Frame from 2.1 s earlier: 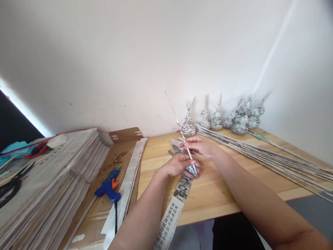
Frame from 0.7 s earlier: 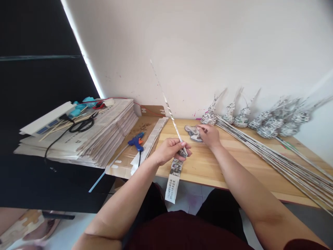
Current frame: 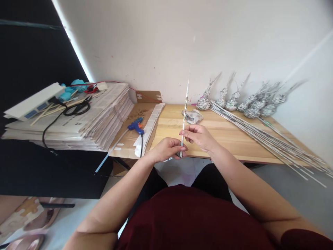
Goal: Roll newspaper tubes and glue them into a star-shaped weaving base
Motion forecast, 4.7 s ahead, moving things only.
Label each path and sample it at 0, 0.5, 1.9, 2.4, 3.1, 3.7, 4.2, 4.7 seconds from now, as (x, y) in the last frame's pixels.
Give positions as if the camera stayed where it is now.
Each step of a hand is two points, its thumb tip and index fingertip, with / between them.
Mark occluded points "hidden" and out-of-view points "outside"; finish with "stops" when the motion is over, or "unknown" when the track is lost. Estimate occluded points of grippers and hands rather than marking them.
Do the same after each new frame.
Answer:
partly rolled newspaper tube: (183, 132) (191, 138) (188, 157) (187, 163) stops
left hand: (188, 148)/(187, 152) (188, 157)/(185, 156) (185, 159)/(184, 158) (185, 163)/(183, 162) (185, 166)/(183, 162) (181, 166)/(182, 165) (186, 169)/(185, 163) (185, 165)/(183, 163)
right hand: (181, 131)/(182, 135) (183, 152)/(186, 147) (189, 159)/(190, 156) (185, 165)/(185, 163) stops

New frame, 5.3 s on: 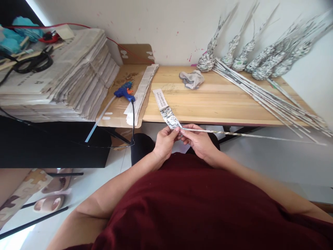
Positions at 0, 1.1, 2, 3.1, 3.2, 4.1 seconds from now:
partly rolled newspaper tube: (183, 129) (181, 130) (181, 134) (181, 137) stops
right hand: (182, 130)/(183, 129) (182, 138)/(181, 145) (185, 138)/(179, 136) (184, 139)/(184, 139) (185, 139)/(184, 140) (185, 140)/(185, 143)

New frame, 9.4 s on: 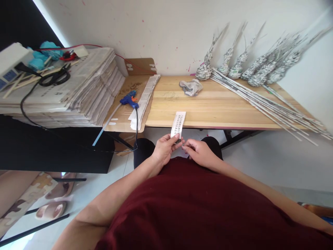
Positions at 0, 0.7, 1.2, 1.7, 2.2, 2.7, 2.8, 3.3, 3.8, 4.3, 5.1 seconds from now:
left hand: (178, 134)/(178, 135) (174, 134)/(174, 136) (175, 134)/(176, 137) (177, 136)/(177, 137) (175, 136)/(175, 136) (180, 139)/(179, 137) (181, 139)/(180, 137) (182, 145)/(181, 143) (180, 148)/(179, 145) (176, 148)/(177, 144) (182, 145)/(180, 145)

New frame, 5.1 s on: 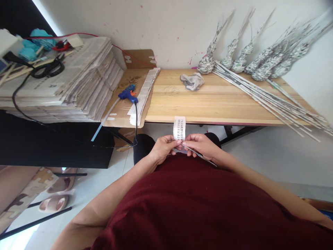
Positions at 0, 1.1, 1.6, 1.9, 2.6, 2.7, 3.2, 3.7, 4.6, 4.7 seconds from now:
partly rolled newspaper tube: (182, 142) (180, 142) (179, 140) (178, 139) (178, 140) (178, 140) (177, 140) (176, 139) stops
left hand: (183, 141)/(181, 141) (182, 138)/(181, 139) (183, 140)/(182, 139) (180, 137)/(180, 136) (179, 136)/(178, 136) (178, 136)/(177, 136) (177, 135)/(176, 135) (174, 133)/(173, 133) (173, 131)/(173, 132) (173, 130)/(173, 132)
right hand: (182, 143)/(185, 145) (181, 144)/(184, 147) (182, 142)/(184, 147) (183, 142)/(184, 145) (181, 143)/(183, 151) (181, 143)/(183, 152) (182, 144)/(185, 151) (183, 142)/(183, 148) stops

